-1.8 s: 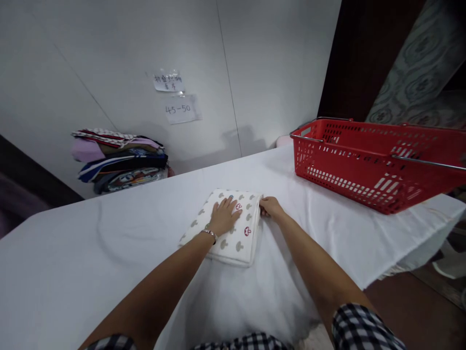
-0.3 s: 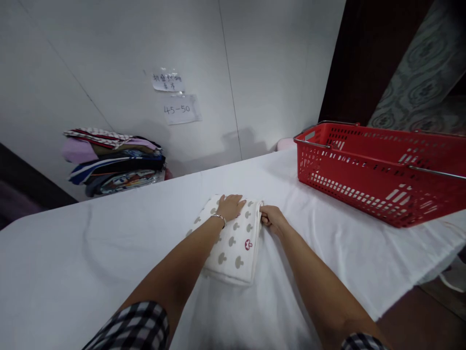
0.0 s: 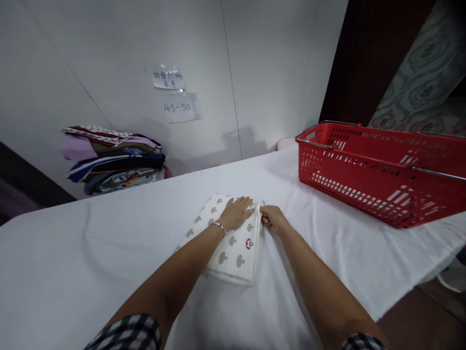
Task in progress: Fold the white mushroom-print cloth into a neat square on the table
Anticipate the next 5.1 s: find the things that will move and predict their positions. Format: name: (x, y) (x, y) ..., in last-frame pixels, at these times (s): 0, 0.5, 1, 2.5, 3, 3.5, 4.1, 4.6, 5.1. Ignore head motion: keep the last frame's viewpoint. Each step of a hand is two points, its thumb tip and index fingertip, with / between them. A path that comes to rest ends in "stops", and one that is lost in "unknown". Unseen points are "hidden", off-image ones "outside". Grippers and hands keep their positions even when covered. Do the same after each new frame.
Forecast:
white mushroom-print cloth: (226, 234) (225, 234) (225, 235) (226, 240) (225, 240) (224, 241) (217, 221) (212, 224) (212, 223)
left hand: (253, 210)/(254, 200) (255, 217)/(257, 205) (258, 224)/(259, 211) (239, 254)/(242, 234) (238, 256)/(241, 234) (235, 286)/(240, 256) (180, 243)/(192, 233) (194, 258)/(201, 245) (195, 251)/(203, 242)
right hand: (259, 209)/(266, 212) (259, 209)/(267, 213) (262, 208)/(267, 214) (248, 254)/(256, 256) (248, 259)/(259, 265) (243, 258)/(238, 243) (255, 223)/(255, 225) (250, 242)/(244, 235) (237, 242)/(231, 236)

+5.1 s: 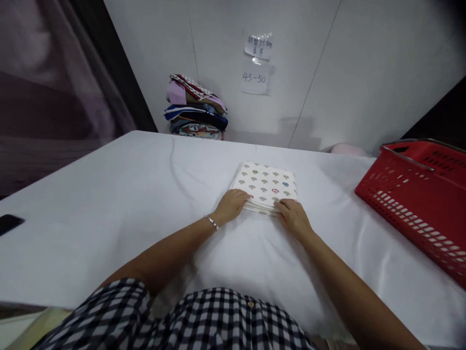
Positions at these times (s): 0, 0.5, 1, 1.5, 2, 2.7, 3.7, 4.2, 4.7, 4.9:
left hand: (246, 201)/(252, 198) (250, 202)/(255, 200) (258, 206)/(258, 208) (261, 207)/(261, 209) (262, 208)/(262, 210) (264, 208)/(263, 211) (249, 204)/(247, 208) (247, 204)/(248, 205) (242, 202)/(249, 200) (241, 201)/(247, 199)
right hand: (280, 212)/(274, 205) (272, 206)/(267, 201) (273, 206)/(268, 200) (286, 208)/(282, 199) (284, 213)/(281, 202) (276, 208)/(272, 198) (268, 206)/(260, 196) (265, 208)/(254, 201) (275, 213)/(262, 203) (274, 214)/(262, 203)

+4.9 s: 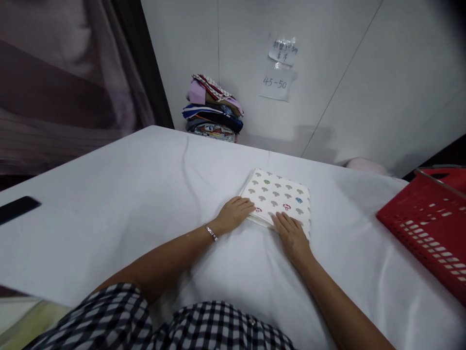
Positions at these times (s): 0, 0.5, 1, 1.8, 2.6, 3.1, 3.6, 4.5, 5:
white mushroom-print cloth: (276, 201) (276, 200) (276, 204) (279, 218) (278, 217) (277, 217) (278, 215) (261, 217) (269, 212)
left hand: (250, 211)/(257, 209) (263, 220)/(268, 208) (247, 193)/(247, 192) (249, 204)/(246, 208) (253, 188)/(248, 193) (252, 183)/(249, 189) (254, 188)/(245, 188) (265, 249)/(272, 226) (231, 206)/(241, 201)
right hand: (285, 230)/(272, 216) (286, 236)/(274, 222) (299, 214)/(307, 207) (246, 233)/(249, 215) (232, 237)/(235, 216) (233, 237)/(232, 218) (253, 245)/(247, 228) (304, 213)/(305, 203) (296, 231)/(300, 228)

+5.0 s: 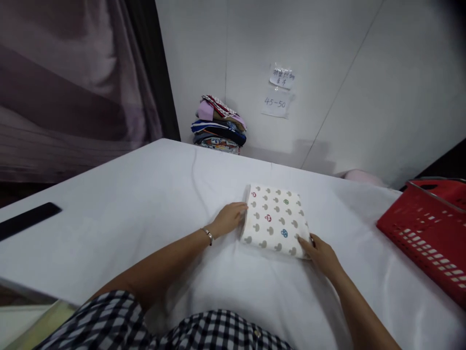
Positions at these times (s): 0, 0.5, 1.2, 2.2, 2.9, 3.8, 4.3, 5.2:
white mushroom-print cloth: (275, 220) (275, 218) (273, 219) (273, 219) (275, 220) (290, 227) stops
left hand: (239, 213)/(249, 209) (252, 218)/(245, 223) (261, 210)/(257, 201) (273, 216)/(267, 203) (273, 217)/(268, 203) (271, 228)/(267, 219) (249, 204)/(256, 201) (251, 205)/(257, 206)
right hand: (301, 237)/(305, 236) (264, 231)/(265, 217) (297, 227)/(293, 221) (297, 199)/(295, 206) (298, 207)/(300, 205) (321, 231)/(323, 223) (276, 242)/(275, 236) (272, 241)/(272, 242)

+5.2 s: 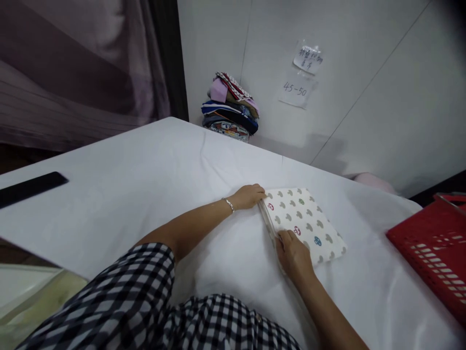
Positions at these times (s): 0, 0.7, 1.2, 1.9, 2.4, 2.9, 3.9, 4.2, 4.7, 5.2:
left hand: (259, 198)/(265, 200) (258, 200)/(265, 201) (261, 195)/(266, 199) (272, 212)/(276, 207) (271, 198)/(274, 193) (276, 210)/(266, 207) (273, 201)/(265, 204) (280, 192)/(270, 195) (279, 184)/(270, 190) (274, 186)/(269, 190)
right hand: (278, 238)/(277, 238) (276, 238)/(277, 235) (280, 236)/(278, 235) (275, 238)/(274, 236) (286, 266)/(274, 248) (319, 266)/(314, 253) (297, 265)/(299, 246) (296, 264)/(298, 245) (303, 259)/(302, 243) (309, 224)/(311, 214)

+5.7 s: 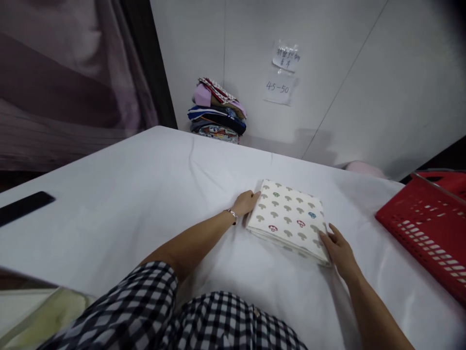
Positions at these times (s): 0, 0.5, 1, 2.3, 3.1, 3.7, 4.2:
left hand: (261, 194)/(255, 201) (255, 197)/(252, 198) (260, 222)/(261, 221) (261, 219)/(261, 220) (259, 219)/(263, 219) (267, 226)/(267, 229) (267, 226)/(268, 229)
right hand: (320, 231)/(327, 224) (313, 230)/(319, 221) (292, 240)/(287, 234) (292, 238)/(286, 231) (290, 236)/(284, 230) (290, 235)/(284, 230) (284, 240)/(282, 228)

